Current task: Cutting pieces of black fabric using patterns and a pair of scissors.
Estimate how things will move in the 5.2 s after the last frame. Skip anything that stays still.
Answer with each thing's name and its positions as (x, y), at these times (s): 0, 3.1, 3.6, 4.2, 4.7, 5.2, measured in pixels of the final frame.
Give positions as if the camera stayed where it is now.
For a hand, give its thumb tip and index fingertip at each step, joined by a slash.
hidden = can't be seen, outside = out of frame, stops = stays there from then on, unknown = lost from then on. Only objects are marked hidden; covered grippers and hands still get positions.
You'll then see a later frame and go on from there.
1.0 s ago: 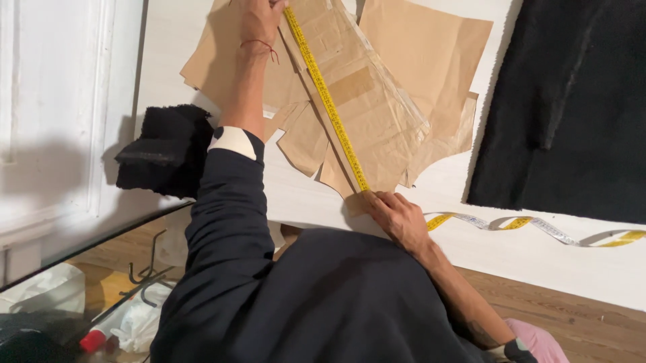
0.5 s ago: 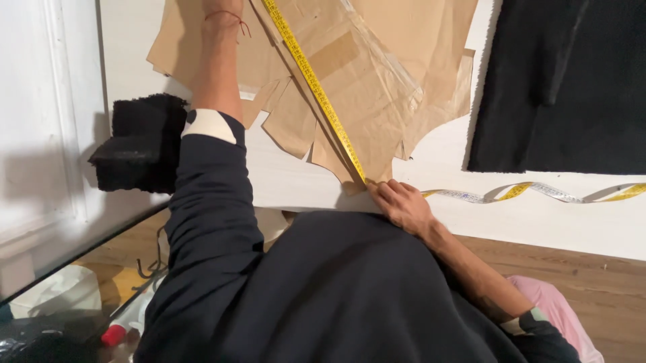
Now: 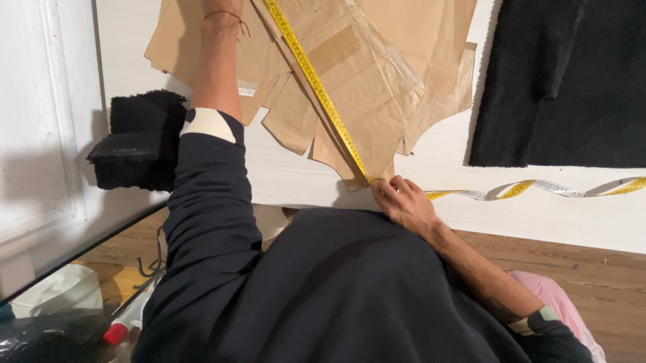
yellow and white measuring tape: (363, 172) (370, 173) (383, 185) (548, 262) outside (580, 200)
left hand: outside outside (275, 46)/(269, 24) (535, 109)/(519, 85) (635, 270)/(644, 261) (541, 153)/(551, 118)
right hand: (385, 200)/(374, 184) (373, 185)/(385, 177) (376, 184)/(388, 177) (482, 238)/(482, 228) (589, 256)/(615, 194) outside/(631, 113)

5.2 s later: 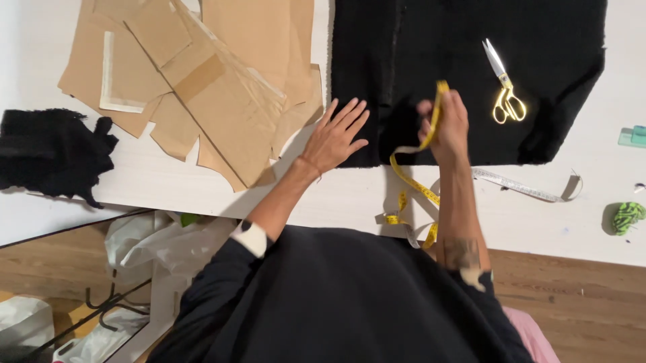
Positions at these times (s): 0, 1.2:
yellow and white measuring tape: (414, 185) (386, 207)
left hand: (367, 143)/(366, 112) (377, 107)/(385, 74)
right hand: (439, 94)/(429, 102) (386, 145)/(392, 134)

